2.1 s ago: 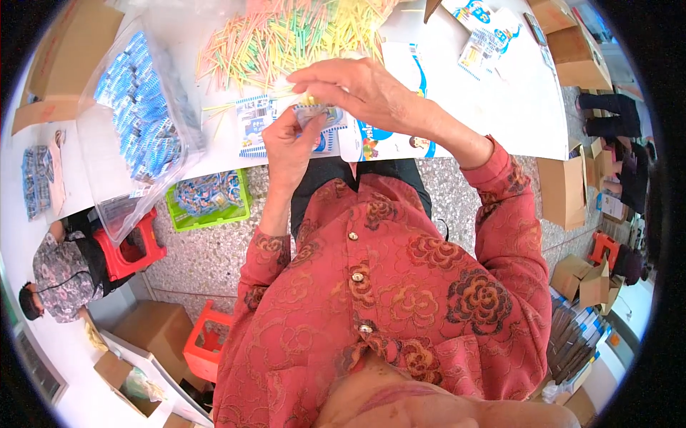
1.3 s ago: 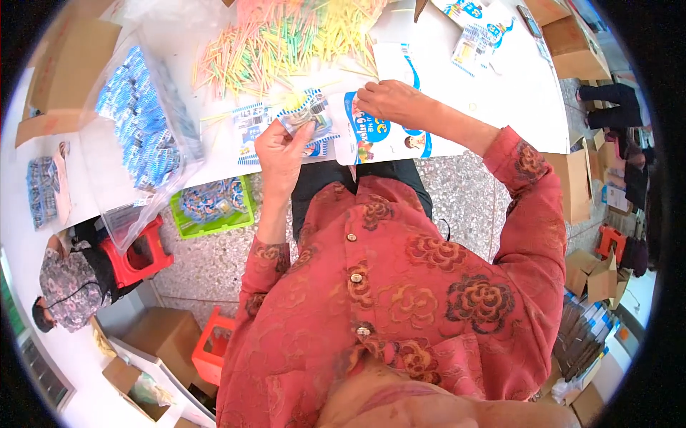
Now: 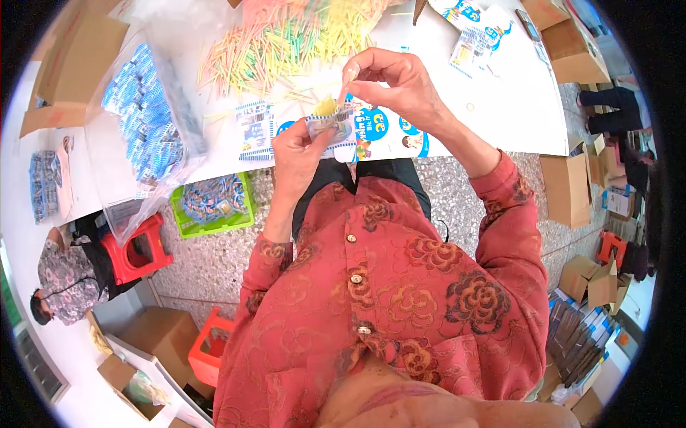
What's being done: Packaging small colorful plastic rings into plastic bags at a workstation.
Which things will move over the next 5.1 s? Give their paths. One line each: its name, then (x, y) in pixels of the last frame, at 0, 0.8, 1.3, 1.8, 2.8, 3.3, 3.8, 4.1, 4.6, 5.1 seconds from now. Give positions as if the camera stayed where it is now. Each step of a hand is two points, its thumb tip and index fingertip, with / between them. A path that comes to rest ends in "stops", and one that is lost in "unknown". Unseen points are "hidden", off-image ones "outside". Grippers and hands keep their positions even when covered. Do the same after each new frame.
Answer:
clear plastic bag with blue striped edges: (331, 124) (327, 119) (343, 122) (463, 57) (468, 53) stops
clear plastic bag with blue striped edges: (255, 131) (255, 131) (255, 131) (255, 131) (254, 130) (287, 122) (287, 121) (270, 120) (277, 124) (289, 129)
left hand: (330, 132)/(329, 122) (322, 125)/(324, 119) (315, 119)/(319, 123) (256, 134)/(250, 126) (244, 130)/(230, 128) (271, 121)/(265, 121) (287, 129)/(283, 128) (282, 125)/(275, 118) (291, 129)/(282, 122) (300, 139)/(292, 127)
right hand: (349, 89)/(345, 83) (346, 106)/(343, 99) (347, 121)/(343, 104) (459, 49)/(465, 49) (398, 72)/(396, 59) (289, 106)/(291, 99) (290, 111)/(289, 103) (293, 111)/(284, 86) (305, 125)/(294, 115) (309, 126)/(299, 117)

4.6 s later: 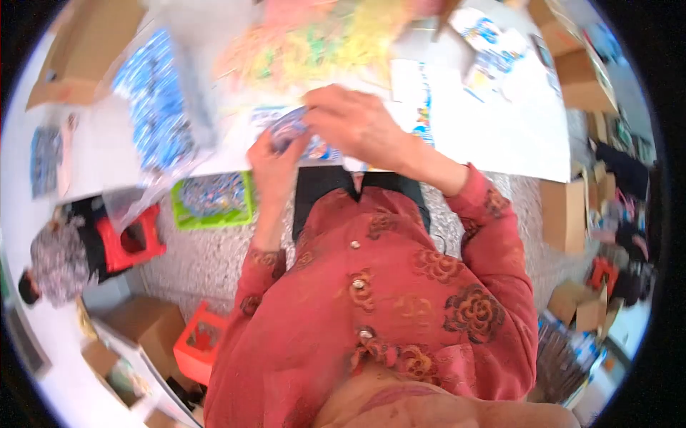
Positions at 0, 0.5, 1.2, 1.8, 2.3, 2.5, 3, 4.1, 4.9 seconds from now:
clear plastic bag with blue striped edges: (290, 128) (308, 133) (296, 132) (279, 128) (277, 123) (276, 122) (278, 123) (297, 118) (307, 118)
bunch of mostly green plastic sticks: hidden hidden hidden hidden hidden (313, 46) (326, 33) (349, 72) (341, 86)
left hand: (303, 135)/(293, 126) (310, 145)/(304, 132) (310, 146)/(305, 139) (294, 140)/(287, 128) (293, 139)/(287, 125) (293, 138)/(285, 123) (293, 141)/(285, 125) (309, 137)/(303, 124) (318, 134)/(315, 125)
right hand: (319, 132)/(310, 121) (322, 134)/(313, 124) (322, 124)/(315, 116) (356, 54)/(343, 46) (333, 57)/(323, 52) (330, 57)/(322, 53) (330, 39)/(326, 33) (344, 77)/(344, 66) (330, 94)/(329, 93)

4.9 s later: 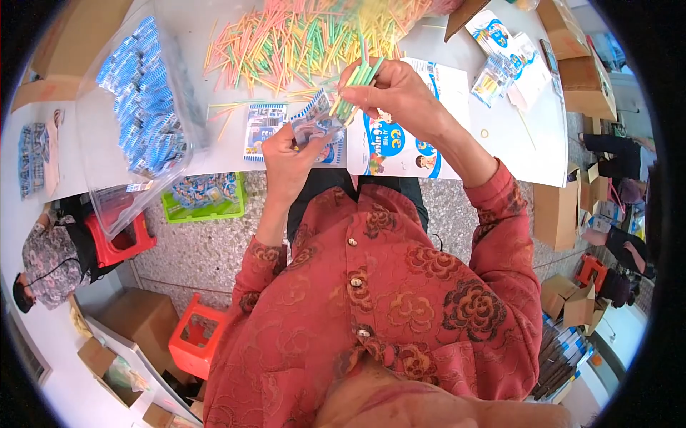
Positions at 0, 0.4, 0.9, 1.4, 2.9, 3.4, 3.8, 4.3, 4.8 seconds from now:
clear plastic bag with blue striped edges: (317, 123) (318, 120) (313, 114) (313, 108) (488, 80) stops
clear plastic bag with blue striped edges: (264, 127) (264, 127) (264, 127) (264, 127) (302, 115) (319, 115) (341, 135) (345, 136) (338, 136)
bunch of mostly green plastic sticks: (356, 88) (352, 90) (323, 105) (322, 100) hidden hidden hidden hidden hidden
left hand: (324, 134)/(321, 125) (326, 135)/(322, 124) (328, 129)/(323, 113) (323, 125)/(319, 113) (311, 122)/(315, 113) (328, 128)/(324, 136) (344, 148)/(345, 136) (344, 148)/(335, 149) (342, 148)/(332, 148)
right hand: (343, 96)/(341, 94) (337, 104)/(338, 97) (340, 99)/(323, 80) (359, 73)/(340, 54) (494, 80)/(495, 76) (492, 78)/(503, 69) (360, 137)/(352, 118) stops

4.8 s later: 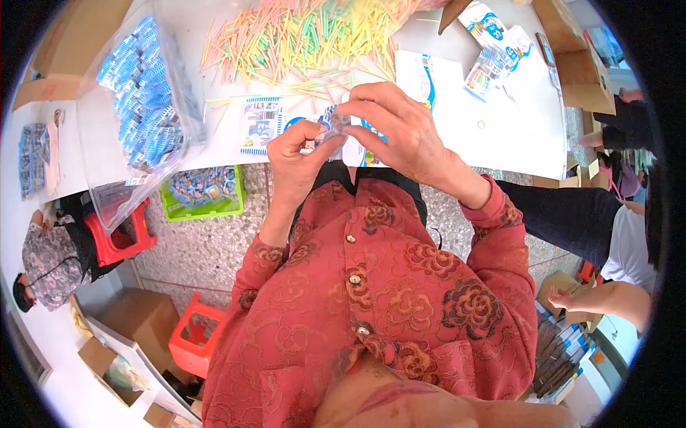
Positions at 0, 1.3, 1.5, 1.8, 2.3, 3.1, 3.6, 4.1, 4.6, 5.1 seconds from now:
clear plastic bag with blue striped edges: (333, 128) (333, 143) (301, 139) (256, 137) (262, 135) (267, 136) stops
left hand: (336, 139)/(326, 139) (339, 149)/(331, 147) (302, 147)/(290, 155) (266, 147)/(258, 158) (273, 143)/(267, 151) (278, 143)/(272, 152) (277, 143)/(273, 149) stops
right hand: (354, 128)/(344, 108) (360, 146)/(355, 135) (340, 106)/(333, 85) (323, 95)/(308, 81) (319, 91)/(314, 89) (339, 78)/(344, 56) (322, 84)/(318, 75) (298, 68)/(312, 56) (325, 69)/(322, 64) (315, 89)/(305, 81)

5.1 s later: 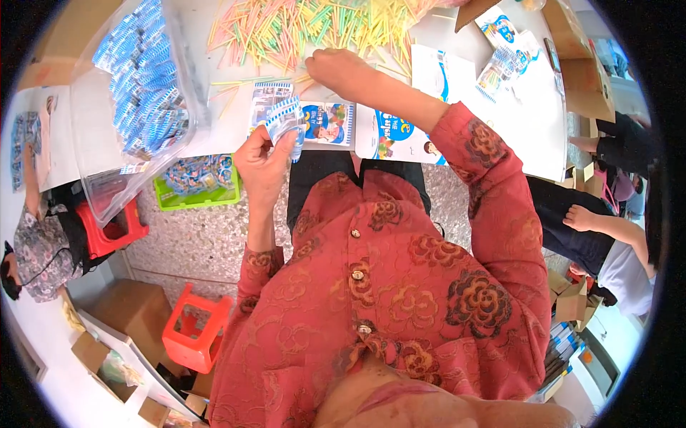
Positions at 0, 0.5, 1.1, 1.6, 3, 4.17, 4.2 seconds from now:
clear plastic bag with blue striped edges: (284, 123) (278, 125) (282, 122) (307, 119) (335, 77) (339, 63) (339, 62)
bunch of mixed pastel plastic sticks: (312, 75) (337, 53) (348, 63) (376, 50) (364, 31) (353, 68) (352, 69)
left hand: (291, 132)/(286, 134) (287, 134)/(283, 130) (290, 132)/(286, 124) (310, 129)/(299, 131) (331, 80)/(336, 78) (319, 49)/(339, 52) (317, 48)/(337, 52)
right hand: (326, 78)/(316, 68) (338, 56)/(336, 51) (337, 67)/(339, 60) (351, 65)/(350, 63) (339, 40)/(333, 43) (350, 32)/(342, 19) (350, 33)/(342, 21)

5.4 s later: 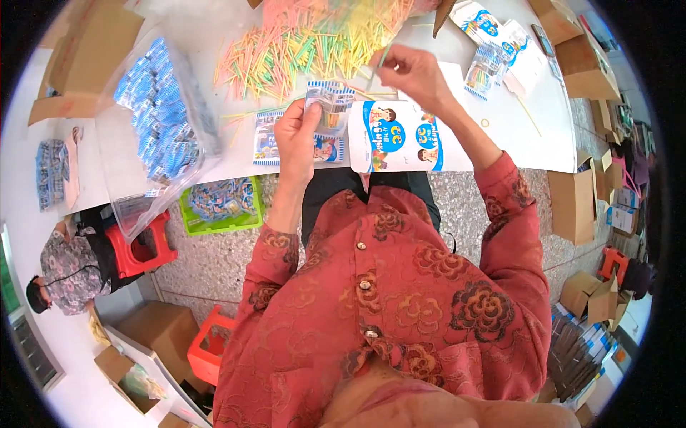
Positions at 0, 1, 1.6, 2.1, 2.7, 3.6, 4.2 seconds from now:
clear plastic bag with blue striped edges: (329, 108) (355, 120) (368, 125) (382, 138) (389, 143) (399, 120) (452, 85)
bunch of mixed pastel plastic sticks: (330, 117) (354, 130) (366, 135) hidden hidden hidden hidden
single green plastic stick: (378, 66) (395, 75) (417, 79) (405, 103) (402, 106) hidden hidden
left hand: (313, 105)/(321, 100) (332, 113)/(348, 111) (345, 116)/(357, 116) (362, 124)/(371, 120) (361, 126)/(376, 123) (385, 128)/(383, 120) (367, 117)/(366, 107)
right hand: (378, 73)/(373, 66) (384, 92)/(378, 87) (409, 97)/(405, 90) (406, 116)/(401, 110) (406, 124)/(385, 106) (412, 129)/(408, 117) (454, 91)/(452, 86)

